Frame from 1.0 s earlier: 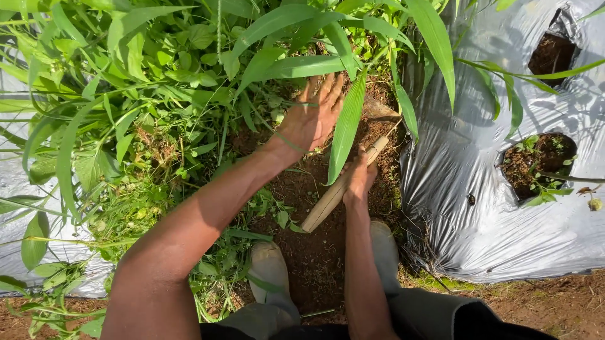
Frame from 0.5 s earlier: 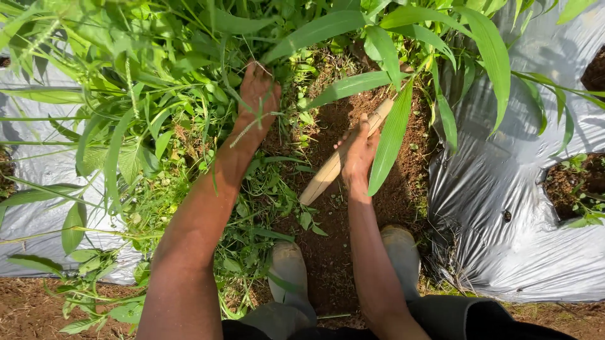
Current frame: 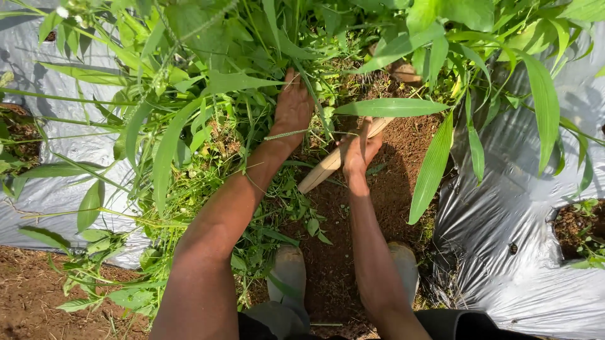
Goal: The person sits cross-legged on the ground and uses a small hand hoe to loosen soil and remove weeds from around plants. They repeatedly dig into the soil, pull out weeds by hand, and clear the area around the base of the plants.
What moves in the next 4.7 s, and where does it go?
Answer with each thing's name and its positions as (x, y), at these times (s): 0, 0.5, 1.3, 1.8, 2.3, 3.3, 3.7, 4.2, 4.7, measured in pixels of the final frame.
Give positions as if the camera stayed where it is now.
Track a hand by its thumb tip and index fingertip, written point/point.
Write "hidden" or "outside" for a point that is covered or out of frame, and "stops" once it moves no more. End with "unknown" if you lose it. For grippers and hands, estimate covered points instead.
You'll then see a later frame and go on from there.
small hand hoe with wooden handle: (352, 145) (327, 152) (341, 160) (333, 166) (337, 148) (358, 141) (350, 143) (341, 140) (345, 139)
bunch of green weeds: (269, 99) (254, 73) (273, 123) (296, 127) (258, 117) (293, 116) (297, 114) (288, 119) (281, 114)
left hand: (318, 100)/(311, 94) (307, 108)/(296, 89) (305, 150)/(298, 137) (338, 153)/(326, 137) (295, 134)/(280, 119) (312, 115)/(311, 117) (316, 109)/(313, 113) (313, 115)/(311, 119) (306, 118)/(306, 122)
right hand: (361, 123)/(363, 126) (334, 129)/(329, 140) (341, 129)/(339, 135) (328, 114)/(326, 128) (327, 130)/(326, 140) (338, 98)/(336, 106) (345, 107)/(339, 121) (337, 118)/(338, 110) (341, 109)/(343, 115)

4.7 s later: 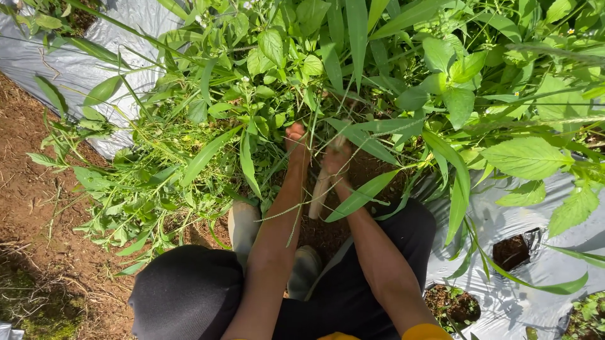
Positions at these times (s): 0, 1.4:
small hand hoe with wooden handle: (330, 163) (320, 190)
bunch of green weeds: (294, 115) (283, 129)
left hand: (310, 130)/(310, 132) (291, 144)/(292, 139)
right hand: (339, 139)/(340, 144) (322, 169)/(317, 177)

